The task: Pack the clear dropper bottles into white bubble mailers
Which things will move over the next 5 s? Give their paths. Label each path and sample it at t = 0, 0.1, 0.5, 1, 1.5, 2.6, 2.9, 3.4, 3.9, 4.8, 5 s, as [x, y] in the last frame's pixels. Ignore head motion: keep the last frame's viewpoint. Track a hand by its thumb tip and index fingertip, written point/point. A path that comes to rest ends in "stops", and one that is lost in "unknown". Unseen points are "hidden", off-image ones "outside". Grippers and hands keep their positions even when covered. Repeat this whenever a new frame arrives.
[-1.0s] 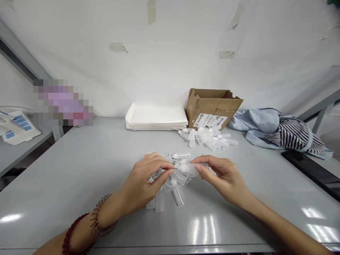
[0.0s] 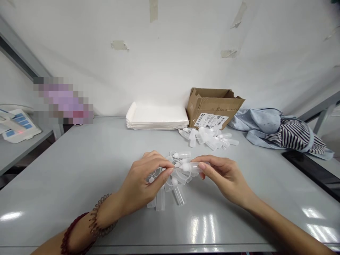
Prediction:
clear dropper bottle: [233, 142] [233, 142] [233, 142] [233, 142] [233, 142] [233, 141] [233, 140] [235, 140] [216, 151] [197, 164] [196, 170]
left hand: [170, 169]/[176, 172] [170, 170]/[176, 173] [170, 170]/[175, 175] [170, 171]/[175, 176] [170, 171]/[175, 176] [170, 171]/[168, 182] [169, 168]/[166, 174] [168, 165]/[166, 170] [173, 170]/[176, 169] [173, 171]/[179, 173] [174, 172]/[181, 174]
right hand: [198, 163]/[189, 166] [198, 164]/[188, 167] [197, 166]/[187, 168] [195, 167]/[185, 170] [195, 169]/[184, 170] [222, 135]/[218, 137] [239, 139]/[231, 138] [232, 142]/[231, 139] [209, 148]/[209, 147] [197, 166]/[190, 162] [195, 172]/[188, 166]

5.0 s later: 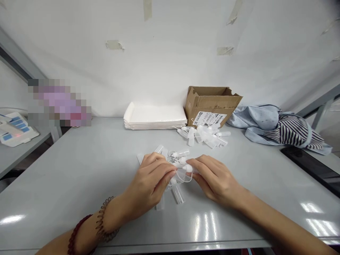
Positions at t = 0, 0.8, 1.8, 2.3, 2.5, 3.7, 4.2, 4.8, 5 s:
clear dropper bottle: [193, 169] [191, 171] [187, 172] [191, 170] [190, 172] [187, 177] [185, 176] hidden hidden
left hand: [172, 172]/[179, 173] [173, 173]/[179, 174] [174, 176]/[177, 179] [173, 173]/[178, 174] [174, 174]/[179, 178] [173, 180]/[179, 186] [173, 178]/[175, 182] [158, 162]/[152, 168] [157, 164]/[151, 172]
right hand: [193, 171]/[186, 165] [192, 172]/[187, 170] [195, 174]/[187, 176] [198, 168]/[187, 167] [198, 171]/[186, 169] [193, 178]/[184, 176] [192, 175]/[184, 172] [218, 141]/[218, 138] [219, 141]/[221, 139]

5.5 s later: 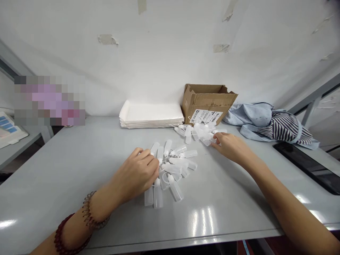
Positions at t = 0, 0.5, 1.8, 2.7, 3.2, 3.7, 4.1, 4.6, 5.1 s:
clear dropper bottle: [213, 139] [218, 134] [190, 163] [192, 162] [190, 166] [189, 167] [186, 170] [190, 165] [186, 168]
left hand: [158, 164]/[152, 172] [159, 164]/[152, 172] [168, 170]/[170, 170] [171, 173]/[166, 174] [171, 173]/[169, 175] [170, 172]/[168, 176] [169, 172]/[168, 178] [169, 170]/[171, 174] [167, 171]/[170, 177]
right hand: [212, 143]/[215, 142] [221, 134]/[224, 140] [195, 155]/[194, 164] [199, 155]/[198, 160] [197, 159]/[198, 164] [198, 164]/[196, 163] [198, 171]/[193, 167] [201, 165]/[197, 161] [199, 168]/[195, 168]

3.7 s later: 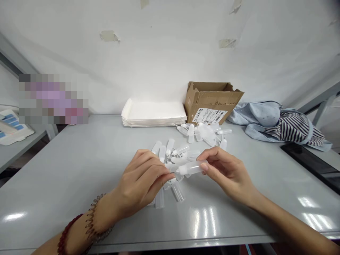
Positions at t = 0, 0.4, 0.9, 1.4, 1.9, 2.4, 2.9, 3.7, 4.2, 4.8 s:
left hand: [172, 173]/[170, 177] [172, 172]/[170, 179] [171, 171]/[173, 174] [169, 172]/[172, 178] [170, 170]/[173, 174] [169, 172]/[173, 177] [168, 172]/[173, 176] [169, 174]/[173, 179] [170, 175]/[175, 179] [163, 158]/[160, 162]
right hand: [201, 165]/[199, 164] [202, 172]/[196, 168] [205, 166]/[200, 162] [203, 169]/[198, 169] [204, 168]/[200, 165] [201, 169]/[198, 168] [196, 172]/[193, 172] [195, 172]/[194, 172] [194, 174]/[193, 174] [222, 139]/[228, 147]

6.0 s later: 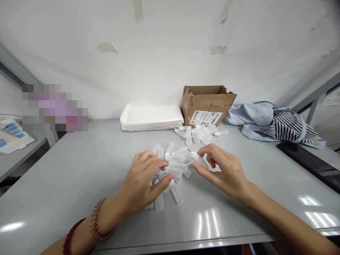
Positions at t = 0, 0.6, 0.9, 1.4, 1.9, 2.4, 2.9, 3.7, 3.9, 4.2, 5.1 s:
clear dropper bottle: [200, 160] [191, 173] [190, 174] [190, 173] [190, 175] [188, 175] [184, 176] [187, 173] [188, 176] [196, 182] [193, 185]
left hand: [171, 173]/[169, 170] [167, 173]/[173, 174] [169, 174]/[174, 175] [168, 173]/[174, 174] [168, 173]/[174, 174] [165, 174]/[172, 175] [167, 175]/[172, 178] [168, 172]/[175, 173] [169, 173]/[176, 173] [172, 178]/[179, 180] [175, 185]/[181, 190]
right hand: [196, 161]/[198, 158] [189, 176]/[187, 170] [189, 178]/[187, 172] [190, 178]/[187, 171] [190, 178]/[187, 171] [191, 173]/[188, 172] [190, 175]/[186, 173] [190, 175]/[185, 170] [190, 180]/[185, 174] [193, 185]/[189, 186] [190, 179]/[194, 194]

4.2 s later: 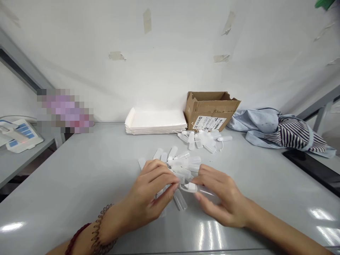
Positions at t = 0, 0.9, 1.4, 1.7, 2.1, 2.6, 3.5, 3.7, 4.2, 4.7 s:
clear dropper bottle: [200, 189] [197, 192] [198, 191] [196, 190] [193, 192] hidden hidden hidden hidden hidden
clear dropper bottle: [226, 138] [226, 138] [226, 138] [226, 138] [226, 138] [228, 138] [202, 173] [202, 176] [207, 175] [196, 181]
left hand: [175, 184]/[182, 186] [178, 191]/[184, 197] [177, 192]/[185, 193] [177, 187]/[184, 190] [177, 188]/[182, 194] [162, 166]/[161, 172] [178, 183]/[181, 177] [178, 182]/[181, 182] [168, 170]/[177, 174] [175, 177]/[180, 188]
right hand: [196, 191]/[192, 193] [193, 185]/[197, 201] [193, 183]/[197, 201] [193, 185]/[203, 200] [189, 184]/[204, 199] [229, 138]/[223, 137] [194, 174]/[190, 166] [193, 179]/[191, 170] [197, 176]/[196, 168] [192, 184]/[187, 177]

